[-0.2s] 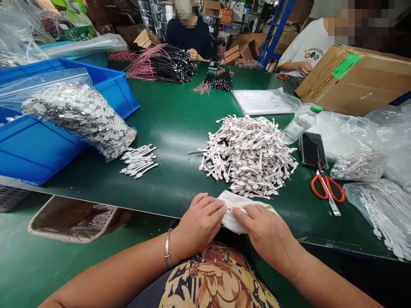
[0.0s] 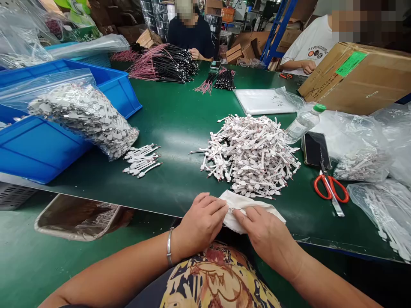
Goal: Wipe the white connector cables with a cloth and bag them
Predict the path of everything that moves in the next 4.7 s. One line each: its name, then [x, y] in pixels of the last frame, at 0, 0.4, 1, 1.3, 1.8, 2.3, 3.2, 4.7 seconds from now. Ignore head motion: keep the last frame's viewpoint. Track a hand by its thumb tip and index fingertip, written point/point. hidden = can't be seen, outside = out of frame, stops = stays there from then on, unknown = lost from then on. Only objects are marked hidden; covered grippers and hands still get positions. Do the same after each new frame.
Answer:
large white cloth: [245, 210] [245, 210] [240, 212] [241, 213] [239, 215] [241, 218] [246, 211] [246, 211]
small white wiping rag: [234, 211] [237, 213] [252, 203] [248, 201] [244, 200] [265, 200] [244, 210] [247, 208]
single white connector cable: [231, 210] [234, 209] [237, 208] [234, 202] [237, 200] [240, 203] [233, 207] [232, 207]
left hand: [222, 219]/[231, 209] [223, 218]/[232, 209] [224, 211]/[230, 199] [227, 207]/[233, 198] [227, 209]/[235, 201] [233, 201]/[230, 193] [223, 216]/[228, 209] [222, 215]/[228, 210]
right hand: [249, 221]/[234, 211] [251, 222]/[236, 214] [255, 216]/[251, 197] [253, 215]/[246, 198] [253, 212]/[244, 198] [257, 205]/[258, 187] [251, 220]/[237, 214] [252, 217]/[240, 213]

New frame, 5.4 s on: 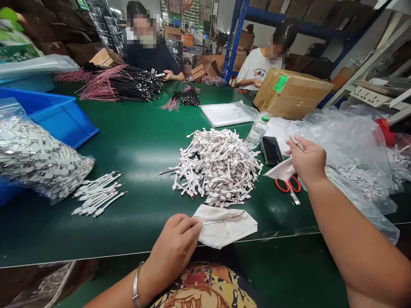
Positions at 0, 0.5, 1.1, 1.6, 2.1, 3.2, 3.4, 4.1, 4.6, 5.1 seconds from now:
small white wiping rag: [284, 167] [260, 137] [275, 131] [274, 124] [207, 227] [211, 227] [219, 226] [228, 219] [226, 219] [225, 220]
clear bottle with green cap: [258, 132] [254, 131] [265, 123] [254, 136] stops
single white connector cable: [215, 222] [213, 221] [212, 218] [211, 223] [204, 226] [205, 226] [209, 226] [208, 227] [209, 227] [182, 230]
left hand: [196, 235]/[205, 227] [196, 232]/[205, 223] [196, 230]/[205, 220] [197, 235]/[204, 225] [199, 237]/[205, 229] [199, 237]/[205, 230] [199, 238]/[205, 230] [195, 236]/[196, 225] [199, 230]/[200, 230] [174, 233]/[177, 235]
right hand: [289, 142]/[290, 137] [259, 121]/[265, 117] [279, 110]/[284, 108] [268, 123]/[275, 111] [218, 239]/[206, 228] [226, 237]/[212, 230] [231, 235]/[216, 229] [233, 226]/[226, 219] [231, 227]/[225, 217] [231, 229]/[224, 220]

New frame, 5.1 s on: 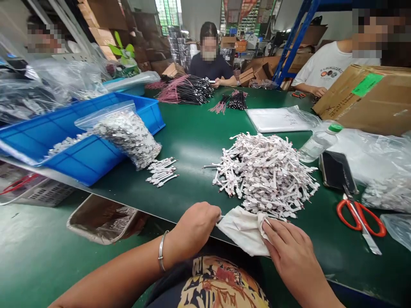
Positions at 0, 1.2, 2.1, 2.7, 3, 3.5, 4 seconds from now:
clear zip bag of white cables: [125, 134] [129, 143] [172, 124] [194, 186] [193, 189] stops
small white wiping rag: [263, 225] hidden hidden [271, 253] stops
left hand: [214, 217]/[216, 220] [106, 113]/[97, 122] [143, 73]/[140, 83] [191, 158]/[184, 162] [196, 177]/[183, 168] [189, 173]/[187, 174] [185, 171]/[183, 174]

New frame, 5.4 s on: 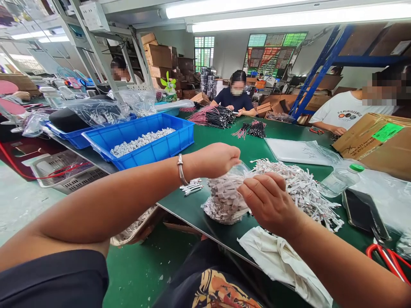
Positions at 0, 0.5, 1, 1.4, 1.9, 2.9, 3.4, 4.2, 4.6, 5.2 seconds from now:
bunch of white connector cables: [192, 182] [192, 182] [192, 182] [192, 182] [190, 176] [229, 132] [239, 169] hidden hidden hidden
left hand: [242, 166]/[232, 171] [238, 163]/[229, 167] [235, 157]/[225, 160] [194, 175]/[195, 167] [193, 176]/[192, 174] [240, 131]/[239, 139] [242, 174]/[239, 178] [238, 180]/[236, 181] [249, 164]/[237, 165] unknown
right hand: [248, 189]/[241, 186] [246, 185]/[240, 183] [248, 191]/[240, 191] [248, 193]/[239, 189] [246, 193]/[236, 190] [246, 191]/[236, 189] [248, 192]/[239, 189] [252, 189]/[254, 193] [253, 186]/[254, 190] [257, 188]/[252, 192]

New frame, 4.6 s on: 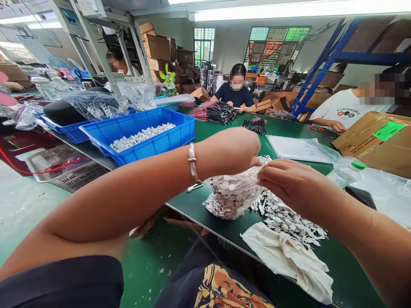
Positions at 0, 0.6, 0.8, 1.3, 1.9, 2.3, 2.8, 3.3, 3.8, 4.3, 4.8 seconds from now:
clear zip bag of white cables: [232, 192] [232, 186] [231, 186] [232, 185] [238, 192] [238, 193] [238, 195] [235, 195] [236, 184] stops
bunch of white connector cables: hidden hidden [200, 178] [200, 137] [260, 165] hidden hidden hidden hidden hidden hidden
small bunch of white connector cables: [195, 187] [195, 187] [195, 187] [195, 187] [195, 187] [195, 187] [197, 185] [199, 183] [200, 182] [200, 179] [195, 151]
right hand: [261, 181]/[261, 185] [264, 184]/[259, 187] [264, 184]/[260, 188] [265, 182]/[258, 184] [271, 181]/[262, 187] [272, 180]/[261, 185] [272, 182]/[259, 184] stops

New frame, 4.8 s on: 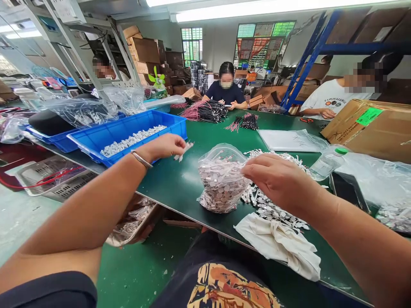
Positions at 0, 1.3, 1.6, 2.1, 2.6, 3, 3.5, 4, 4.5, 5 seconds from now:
clear zip bag of white cables: [222, 180] [222, 179] [222, 185] [223, 185] [222, 190] [226, 189] [224, 181] [205, 169] [164, 144] [160, 141]
left hand: [182, 156]/[186, 155] [228, 144]/[224, 144] [228, 160]/[228, 165] [222, 168]/[218, 167] [225, 166]/[219, 167] [227, 184]/[229, 167] [207, 162]/[194, 165] [186, 145]/[173, 152] [147, 127]/[142, 138] [147, 128]/[140, 135]
right hand: [254, 175]/[243, 180] [246, 171]/[242, 174] [238, 165]/[238, 169] [238, 163]/[237, 168] [245, 171]/[245, 171] [254, 168]/[256, 173] [256, 169]/[264, 172] [232, 144]/[240, 146] [176, 118]/[180, 120] [192, 134]/[191, 132]

